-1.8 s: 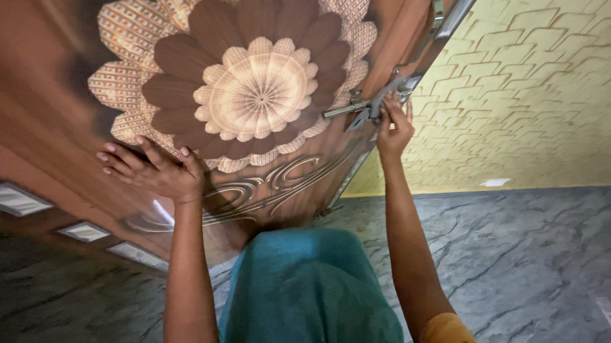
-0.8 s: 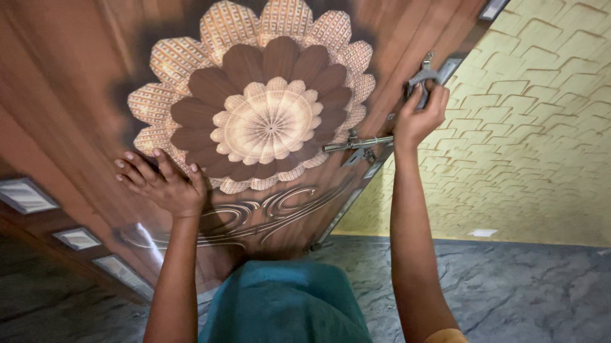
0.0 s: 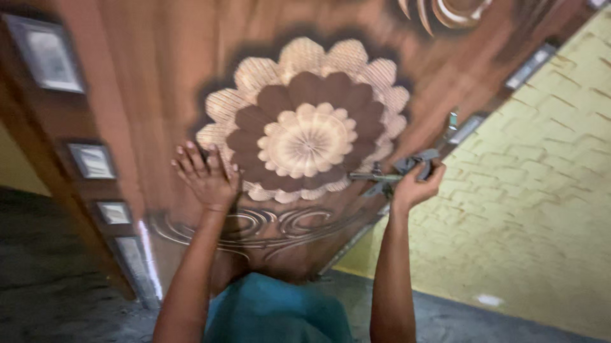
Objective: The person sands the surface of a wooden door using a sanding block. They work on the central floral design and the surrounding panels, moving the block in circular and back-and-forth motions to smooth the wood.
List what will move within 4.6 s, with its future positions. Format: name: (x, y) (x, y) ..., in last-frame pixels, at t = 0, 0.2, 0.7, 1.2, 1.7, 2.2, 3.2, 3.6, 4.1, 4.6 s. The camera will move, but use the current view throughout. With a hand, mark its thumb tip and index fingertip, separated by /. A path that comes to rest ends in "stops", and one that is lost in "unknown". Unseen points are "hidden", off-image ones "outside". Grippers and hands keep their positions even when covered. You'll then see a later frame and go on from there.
gray sanding pad: (418, 163) (393, 124) (324, 90) (261, 123) (314, 160) (342, 195) (345, 214) (305, 204) (356, 210) (286, 202)
left hand: (233, 162)/(211, 144) (234, 161)/(211, 143) (237, 163)/(215, 146) (237, 164)/(215, 146) (246, 164)/(225, 146) stops
right hand: (415, 162)/(423, 158) (362, 135)/(390, 120) (280, 129)/(295, 96) (229, 167)/(230, 131) (277, 185)/(291, 157) (324, 200)/(346, 192) (346, 208)/(354, 208) (277, 216)/(310, 198) (347, 203)/(359, 203) (263, 223)/(277, 196)

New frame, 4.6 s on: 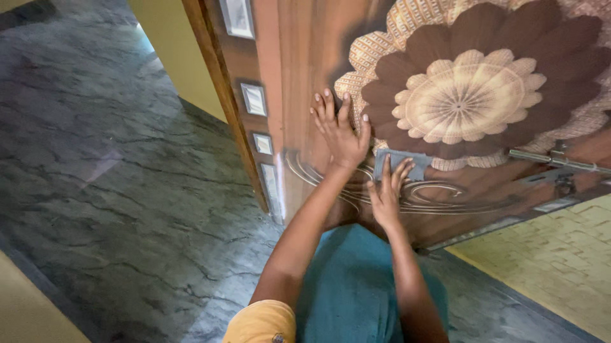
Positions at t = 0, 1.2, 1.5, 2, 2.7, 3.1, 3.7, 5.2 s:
gray sanding pad: (400, 165) (354, 108) (321, 24) (265, 10) (258, 40) (368, 6) (416, 68) (435, 58)
left hand: (366, 114)/(346, 92) (393, 133)/(374, 107) (366, 52)/(351, 27) (298, 25)/outside (289, 40)/(246, 14) (409, 30)/outside (451, 97)/(454, 56) (387, 32)/outside
right hand: (370, 181)/(391, 157) (493, 269)/(527, 264) (501, 269)/(530, 268) (481, 261)/(501, 251) (480, 259)/(488, 247) (472, 254)/(481, 242) (449, 246)/(458, 229) (397, 96)/(420, 52)

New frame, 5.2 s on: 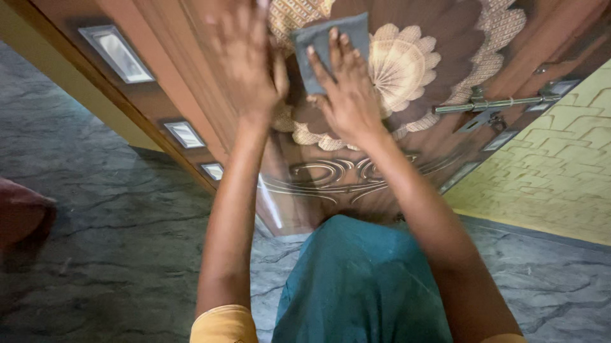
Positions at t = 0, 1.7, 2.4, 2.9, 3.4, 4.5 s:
gray sanding pad: (331, 51) (523, 35) (527, 47) (530, 53) (525, 61) (489, 104)
left hand: (275, 44)/(262, 9) (261, 39)/outside (261, 38)/(232, 0) stops
right hand: (313, 95)/(315, 51) (503, 41)/(536, 21) unknown

